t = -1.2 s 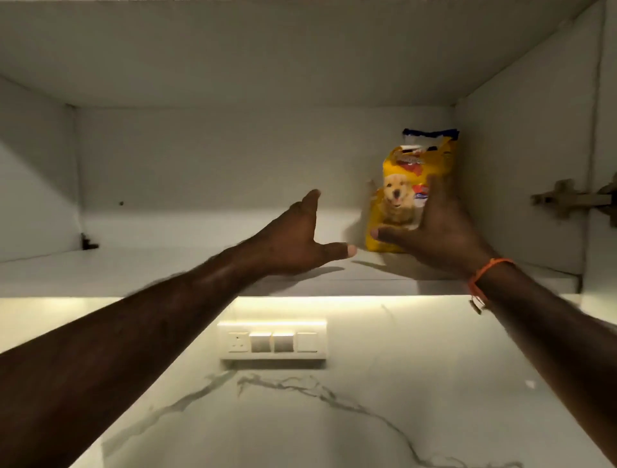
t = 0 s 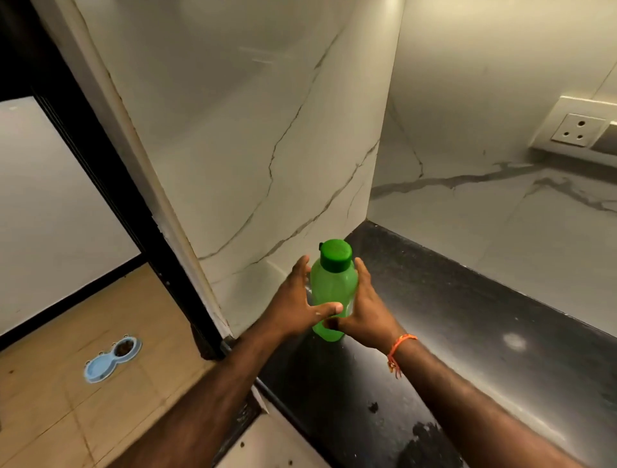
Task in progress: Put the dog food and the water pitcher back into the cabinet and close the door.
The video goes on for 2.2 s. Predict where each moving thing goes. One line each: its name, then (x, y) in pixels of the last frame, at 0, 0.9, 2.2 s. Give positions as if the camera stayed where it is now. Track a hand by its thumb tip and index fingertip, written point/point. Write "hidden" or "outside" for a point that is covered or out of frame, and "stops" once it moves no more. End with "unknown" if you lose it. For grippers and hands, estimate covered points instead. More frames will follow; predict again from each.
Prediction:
green water bottle: (334, 288) outside outside
left hand: (344, 309)/(308, 256) outside outside
right hand: (324, 323)/(358, 258) outside outside

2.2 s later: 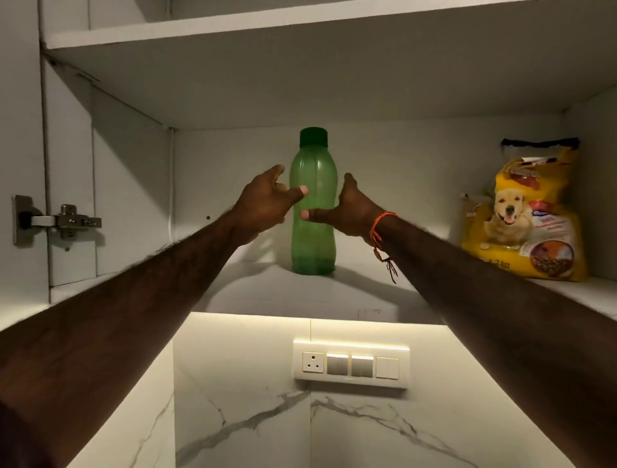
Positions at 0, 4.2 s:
left hand: (311, 186)/(281, 168) (341, 229)/(324, 177)
right hand: (300, 212)/(340, 180) (317, 302)/(348, 230)

